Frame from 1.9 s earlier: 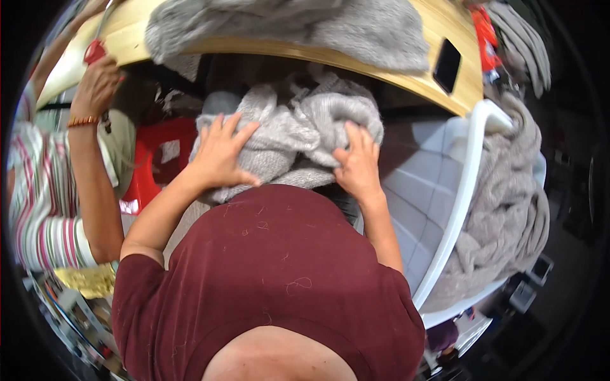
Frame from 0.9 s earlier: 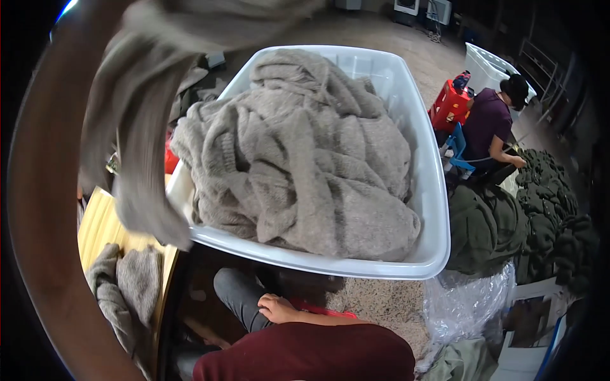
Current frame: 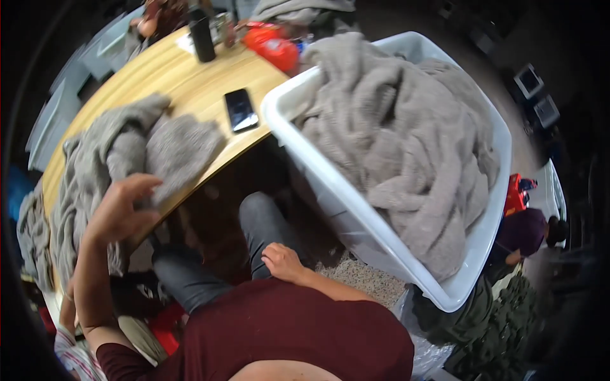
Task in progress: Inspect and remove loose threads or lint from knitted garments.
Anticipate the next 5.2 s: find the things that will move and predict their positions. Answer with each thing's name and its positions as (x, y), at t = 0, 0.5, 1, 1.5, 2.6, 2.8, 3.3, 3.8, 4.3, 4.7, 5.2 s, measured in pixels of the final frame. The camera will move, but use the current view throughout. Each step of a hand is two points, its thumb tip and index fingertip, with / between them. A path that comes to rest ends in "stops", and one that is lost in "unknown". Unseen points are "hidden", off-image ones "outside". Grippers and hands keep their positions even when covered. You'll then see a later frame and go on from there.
grey fuzzy buttoned cardigan: (100, 160) (103, 176) (119, 188) (114, 198) (109, 232) (151, 219) (145, 225) (127, 326) (145, 274) (157, 273) (146, 273)
left hand: (157, 223)/(162, 186) (122, 229)/(117, 217) (117, 230)/(105, 228) (210, 249)/(205, 245) (100, 312)/(96, 285) (153, 255)/(134, 231) (114, 252)/(109, 244) (137, 255)/(119, 235) (197, 251)/(193, 243) (160, 280)/(159, 276) (166, 256)/(168, 252)
right hand: (264, 258)/(266, 255) (213, 259)/(210, 256) (192, 233)/(187, 217) (172, 226)/(154, 188) (278, 178)/(273, 157) (278, 167)/(252, 160) (224, 234)/(213, 211) (230, 272)/(219, 252) (210, 258)/(201, 239) (198, 221)/(196, 216) (194, 256)/(185, 249)

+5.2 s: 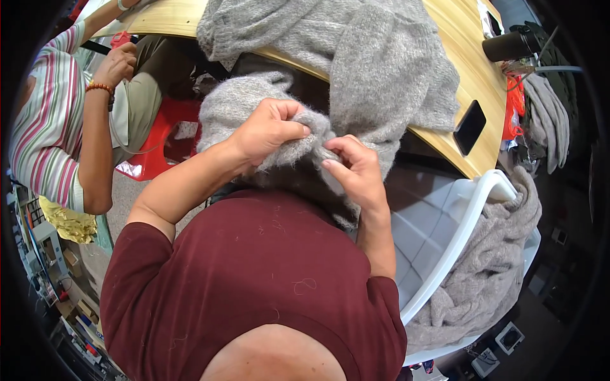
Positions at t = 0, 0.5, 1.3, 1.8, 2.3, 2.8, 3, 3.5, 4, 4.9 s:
grey fuzzy buttoned cardigan: (286, 133) (302, 128) (294, 119) (292, 122) (292, 120) (290, 121) (291, 120) (291, 118) (290, 117) (287, 121)
left hand: (308, 130)/(314, 128) (313, 137)/(318, 132) (310, 138)/(310, 140) (298, 144)/(306, 141) (297, 148)/(307, 141) (290, 152)/(302, 147) (290, 147)/(301, 143) (303, 145)/(308, 141) (302, 145)/(308, 142) (306, 146)/(320, 140)
right hand: (326, 162)/(327, 145) (336, 166)/(332, 152) (322, 156)/(317, 149) (318, 157)/(314, 149) (323, 156)/(315, 150) (321, 156)/(317, 142) (321, 156)/(319, 141) (325, 155)/(323, 148) (328, 157)/(325, 148) (347, 153)/(349, 146)

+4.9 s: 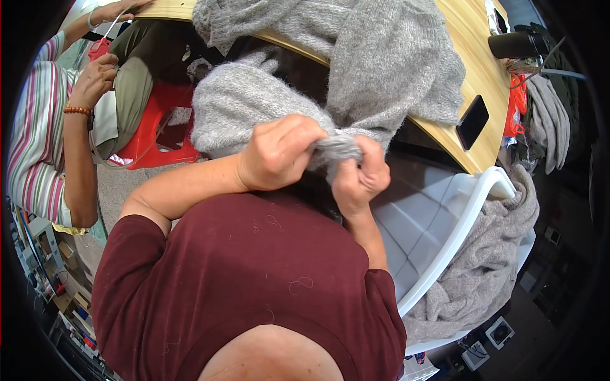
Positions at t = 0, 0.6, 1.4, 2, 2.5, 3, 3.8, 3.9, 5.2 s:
grey fuzzy buttoned cardigan: (284, 110) (307, 113) (307, 112) (309, 113) (307, 116) (314, 123) (317, 132) (317, 132) (306, 121)
left hand: (304, 137)/(320, 132) (315, 145)/(317, 144) (316, 142)/(314, 142) (314, 142)/(314, 140) (313, 138)/(313, 140) (304, 99)/(306, 101) (317, 124)/(315, 126) (318, 131)/(316, 133) (288, 133)/(299, 130)
right hand: (348, 146)/(351, 138) (333, 147)/(333, 132) (321, 143)/(324, 141) (325, 139)/(326, 142) (319, 139)/(325, 135) (345, 153)/(348, 141) (338, 184)/(333, 182) (333, 183)/(327, 181) (306, 142)/(309, 132)

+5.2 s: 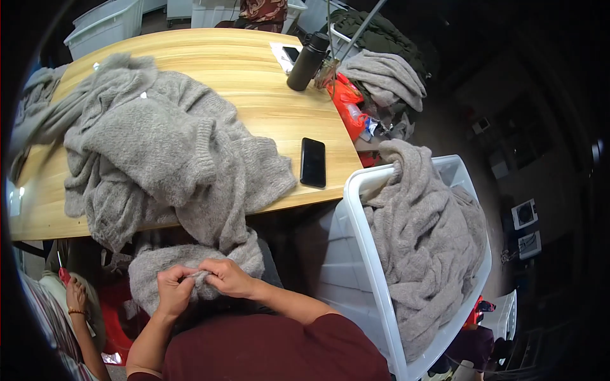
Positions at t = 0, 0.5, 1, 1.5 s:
grey fuzzy buttoned cardigan: (195, 264) (180, 267) (178, 265) (182, 262)
left hand: (191, 279)/(196, 273) (197, 276)/(200, 272) (192, 266)/(193, 263) (195, 276)/(194, 274)
right hand: (205, 278)/(202, 270) (214, 276)/(211, 273) (204, 259)/(201, 256) (214, 280)/(202, 267)

